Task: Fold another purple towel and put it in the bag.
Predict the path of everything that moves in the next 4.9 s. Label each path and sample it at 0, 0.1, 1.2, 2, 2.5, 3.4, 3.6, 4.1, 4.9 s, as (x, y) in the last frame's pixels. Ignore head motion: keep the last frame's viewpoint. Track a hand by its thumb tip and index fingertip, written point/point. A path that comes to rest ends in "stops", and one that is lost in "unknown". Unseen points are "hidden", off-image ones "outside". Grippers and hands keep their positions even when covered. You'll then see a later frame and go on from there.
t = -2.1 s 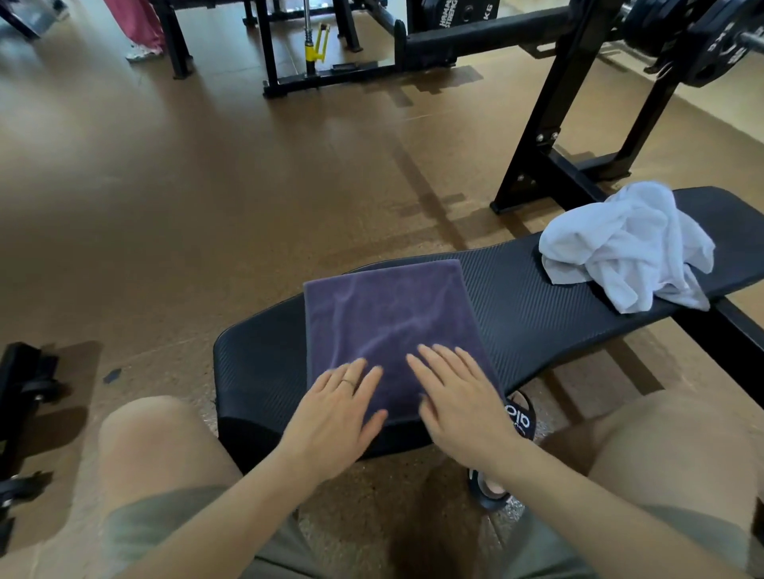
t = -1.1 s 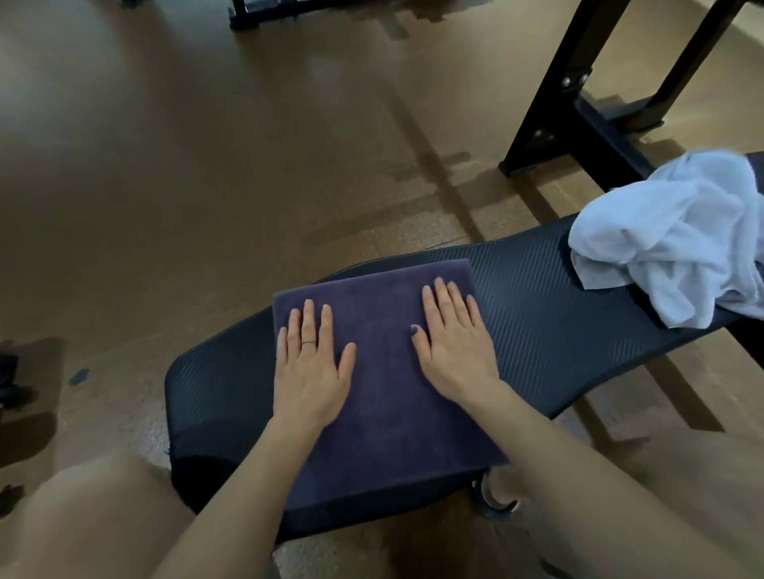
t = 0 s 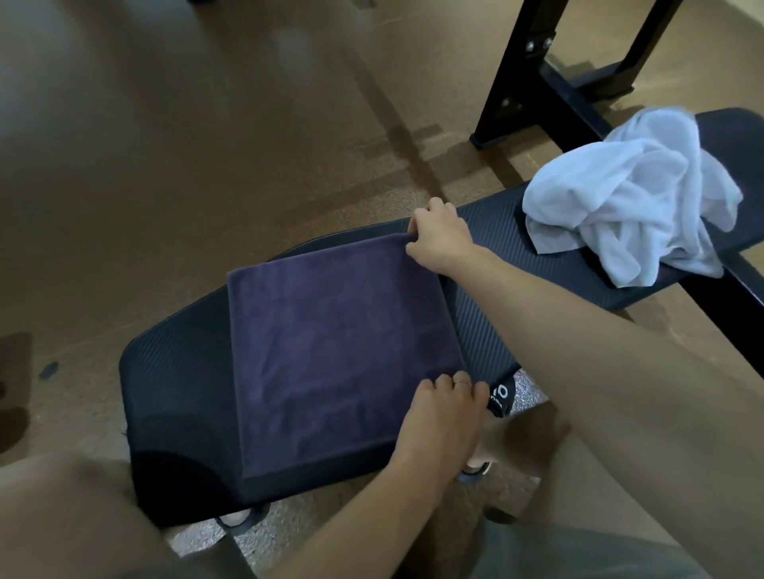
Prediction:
purple towel: (340, 352) (344, 352) (269, 375) (261, 378) (253, 377) (269, 378) (270, 379) (275, 366) (275, 366)
left hand: (473, 412)/(471, 391) (475, 410)/(475, 387) (239, 457)/(232, 488) (219, 460)/(210, 488) (201, 464)/(186, 496) (197, 457)/(192, 474) (206, 458)/(190, 463) (214, 360)/(214, 351) (232, 498)/(242, 442)
right hand: (412, 241)/(414, 233) (415, 239)/(413, 232) (258, 256)/(262, 256) (244, 262)/(250, 269) (240, 257)/(247, 265) (254, 272)/(253, 270) (247, 267)/(257, 253) (257, 389)/(265, 340) (299, 500)/(273, 422)

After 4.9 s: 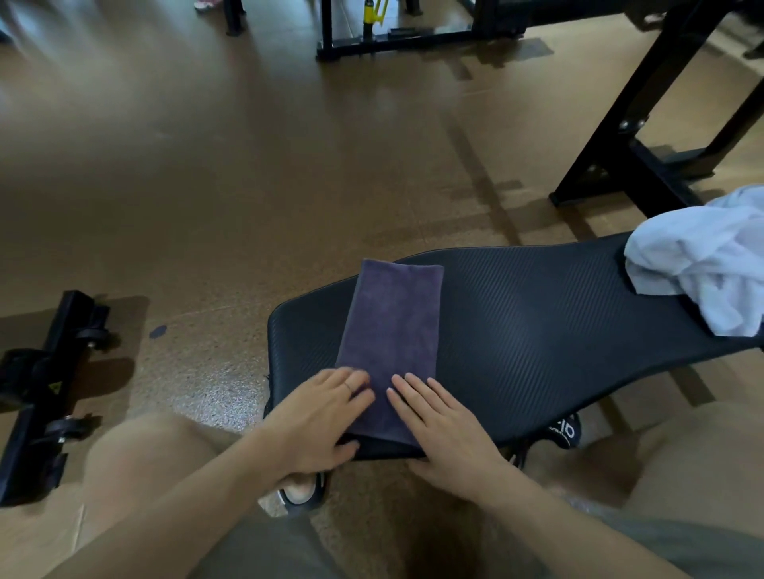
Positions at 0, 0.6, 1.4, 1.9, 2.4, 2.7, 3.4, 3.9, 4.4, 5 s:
purple towel: (394, 346) (394, 359) (400, 363) (401, 361) (400, 358) (401, 357) (398, 340) stops
left hand: (359, 443)/(367, 400) (342, 466)/(357, 441) (358, 406)/(360, 409) (366, 389)/(360, 397) (369, 414)/(385, 398) (389, 424)/(387, 397) (361, 358)/(366, 355) (362, 358)/(354, 358) (359, 378)/(373, 353) (367, 381)/(369, 352)
right hand: (403, 465)/(392, 391) (416, 469)/(400, 419) (443, 399)/(443, 428) (444, 393)/(450, 401) (443, 394)/(446, 396) (440, 429)/(435, 399) (441, 344)/(442, 344) (439, 338)/(452, 341) (434, 352)/(439, 348) (435, 374)/(428, 344)

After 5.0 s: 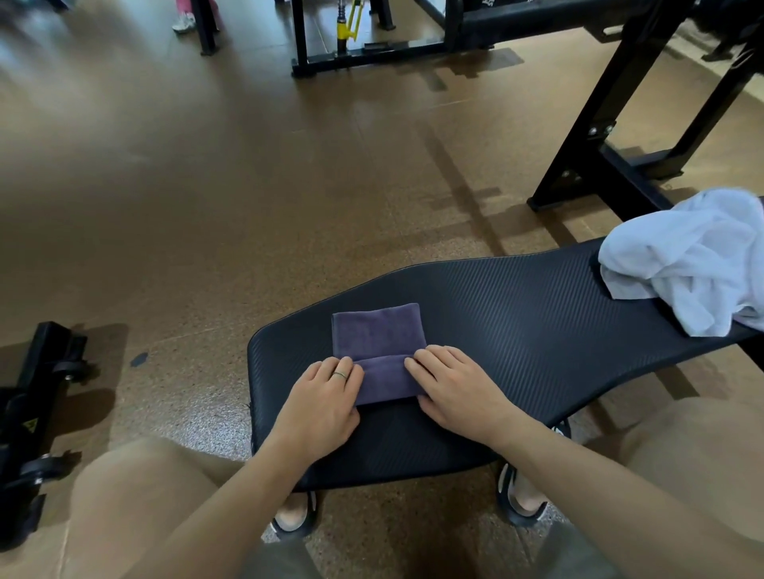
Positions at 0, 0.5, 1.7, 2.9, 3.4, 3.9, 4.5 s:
purple towel: (381, 355) (380, 358) (434, 418) outside outside outside outside
left hand: (350, 404)/(351, 374) (342, 359)/(343, 361) (398, 442)/(411, 406) outside outside outside outside
right hand: (419, 393)/(410, 362) (417, 341)/(417, 331) (450, 391)/(463, 399) outside outside outside outside

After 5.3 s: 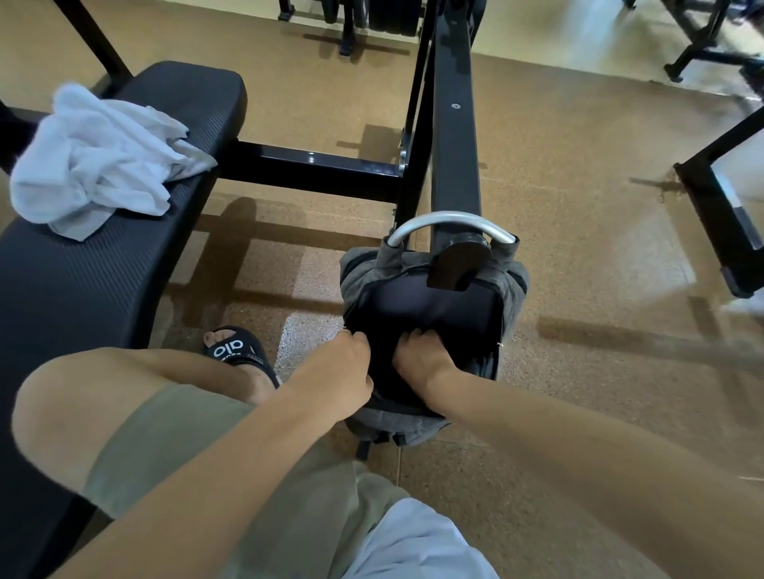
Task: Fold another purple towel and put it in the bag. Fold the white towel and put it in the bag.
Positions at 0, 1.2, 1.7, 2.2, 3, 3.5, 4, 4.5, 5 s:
white towel: (84, 171) (84, 171) (30, 172) outside outside outside outside outside outside
left hand: (364, 364)/(355, 353) (7, 286)/outside (13, 255)/outside outside outside outside outside outside outside
right hand: (410, 350)/(408, 341) (55, 201)/(17, 157) outside outside outside outside outside outside outside

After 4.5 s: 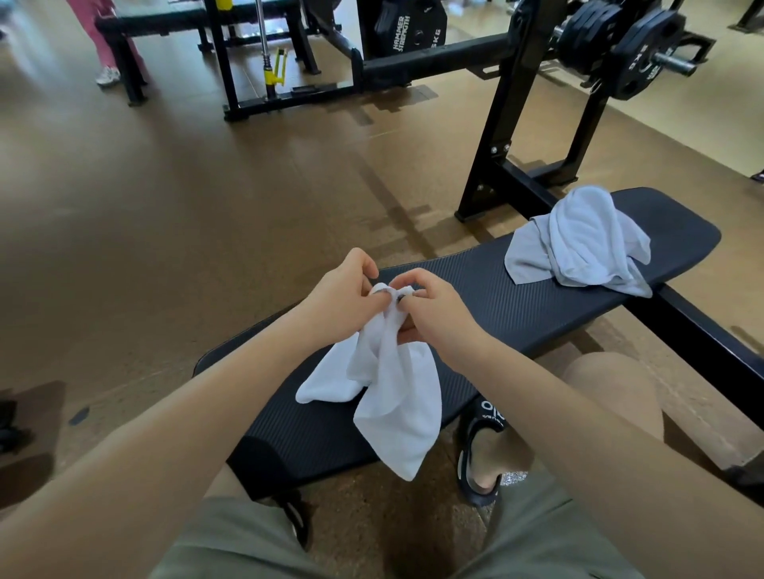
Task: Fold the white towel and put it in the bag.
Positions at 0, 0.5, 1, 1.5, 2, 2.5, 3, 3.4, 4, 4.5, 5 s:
white towel: (388, 376) (393, 382) (397, 382) (397, 371) (406, 364) (399, 355) (388, 346) (387, 355) (385, 351) (383, 353) (399, 341)
left hand: (389, 289)/(377, 277) (374, 313)/(377, 321) (385, 335)/(354, 324) (372, 309)/(356, 311) (382, 332)/(363, 348) (365, 304)/(356, 309) (375, 260)/(370, 255) (384, 272)/(385, 260) (378, 289)/(369, 281) (380, 282)/(373, 283) (388, 339)/(371, 357)
right hand: (408, 306)/(391, 289) (387, 289)/(380, 300) (394, 288)/(402, 285) (400, 280)/(410, 278) (419, 282)/(430, 275) (436, 277)/(439, 275) (397, 281)/(394, 269) (397, 270)/(392, 270) (402, 263)/(401, 266) (400, 275)/(381, 269) (420, 243)/(410, 245)

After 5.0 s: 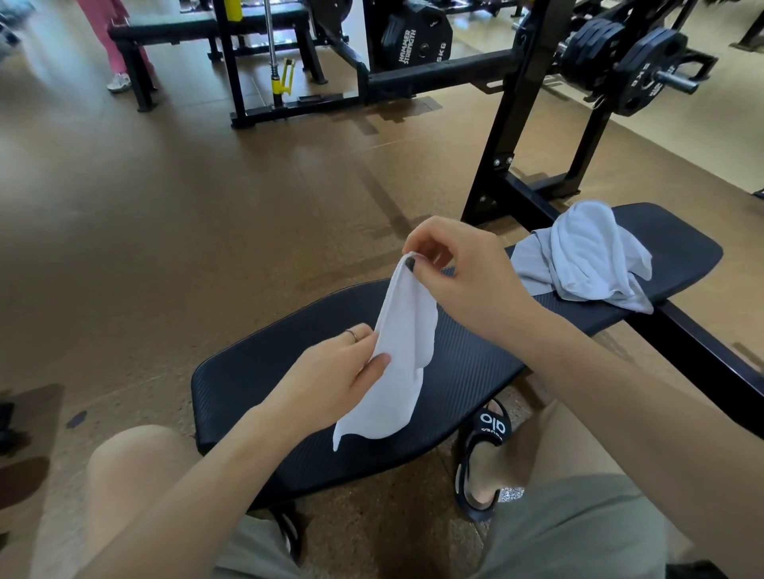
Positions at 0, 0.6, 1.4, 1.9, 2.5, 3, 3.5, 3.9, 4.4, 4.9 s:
white towel: (398, 356) (381, 322) (364, 332) (371, 325) (370, 307) (371, 311) (357, 289) (346, 286) (365, 354) (359, 219)
left hand: (386, 353)/(369, 370) (298, 314)/(285, 326) (281, 315)/(252, 325) (256, 298)/(249, 310) (255, 263)/(256, 269) (251, 262)/(274, 262) (229, 273)/(247, 274) (214, 215)/(234, 216) (264, 278)/(277, 279) (235, 188)/(243, 187)
right hand: (420, 258)/(410, 259) (470, 247)/(447, 234) (473, 268)/(448, 273) (481, 272)/(456, 279) (483, 251)/(477, 253) (485, 242)/(477, 251) (456, 249)/(452, 259) (462, 191)/(449, 201) (479, 250)/(475, 257) (481, 167)/(467, 172)

